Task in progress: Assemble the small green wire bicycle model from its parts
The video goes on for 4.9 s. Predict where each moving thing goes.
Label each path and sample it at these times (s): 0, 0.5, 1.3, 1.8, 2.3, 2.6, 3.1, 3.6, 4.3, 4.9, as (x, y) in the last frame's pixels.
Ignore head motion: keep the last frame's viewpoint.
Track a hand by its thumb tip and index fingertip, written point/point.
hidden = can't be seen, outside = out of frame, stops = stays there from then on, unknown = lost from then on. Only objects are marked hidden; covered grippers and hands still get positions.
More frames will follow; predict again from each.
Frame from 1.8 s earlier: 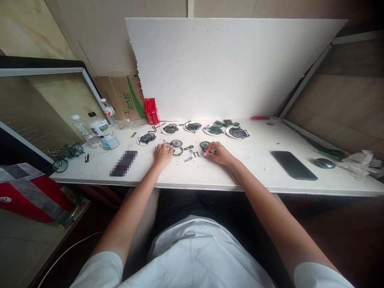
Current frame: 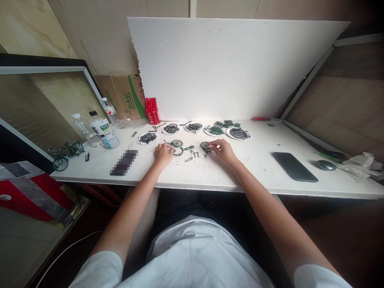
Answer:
small green wire bicycle part: (210, 145) (209, 141) (197, 149) (188, 149) stops
left hand: (171, 148)/(171, 148) (170, 147)/(170, 147) (198, 150)/(199, 153) (190, 148)/(189, 150) (191, 149)/(189, 151) stops
right hand: (209, 145)/(207, 145) (208, 141)/(209, 143) (199, 157)/(201, 147) (206, 155)/(208, 158) (208, 158)/(207, 159) (208, 157)/(206, 157) stops

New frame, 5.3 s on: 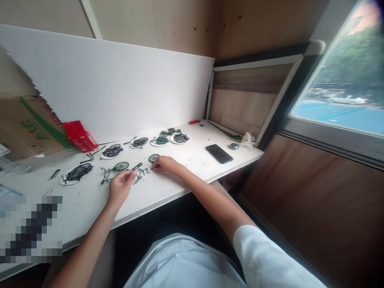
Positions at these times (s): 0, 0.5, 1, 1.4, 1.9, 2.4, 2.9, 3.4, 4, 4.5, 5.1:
tiny dark metal piece: hidden hidden hidden hidden (154, 167) (155, 167) (147, 163) (141, 169) (140, 169) (140, 170) (138, 171)
left hand: (137, 172)/(135, 172) (136, 171)/(137, 173) (136, 171)/(137, 174) (137, 172)/(138, 174) (137, 172)/(138, 174) (137, 172)/(138, 174) (139, 173)/(140, 173) (141, 172)/(143, 174) (140, 172)/(141, 176) stops
right hand: (155, 170)/(154, 170) (156, 166)/(157, 168) (157, 166)/(154, 167) (156, 168)/(155, 169) (156, 168)/(157, 168) (156, 167)/(156, 169) (147, 164)/(149, 166) (137, 169)/(141, 170) (137, 170)/(141, 173) (136, 172)/(140, 173) (135, 174)/(138, 176)

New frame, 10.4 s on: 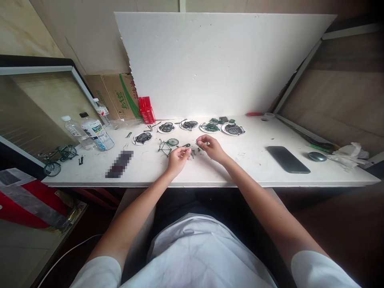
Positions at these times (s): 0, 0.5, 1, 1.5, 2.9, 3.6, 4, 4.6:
right hand: (197, 142)/(198, 142) (204, 148)/(204, 148) (203, 149)/(202, 148) (204, 141)/(201, 141) (198, 144)/(199, 146) (199, 142)/(201, 149) (199, 141)/(201, 151) (198, 144)/(201, 149)

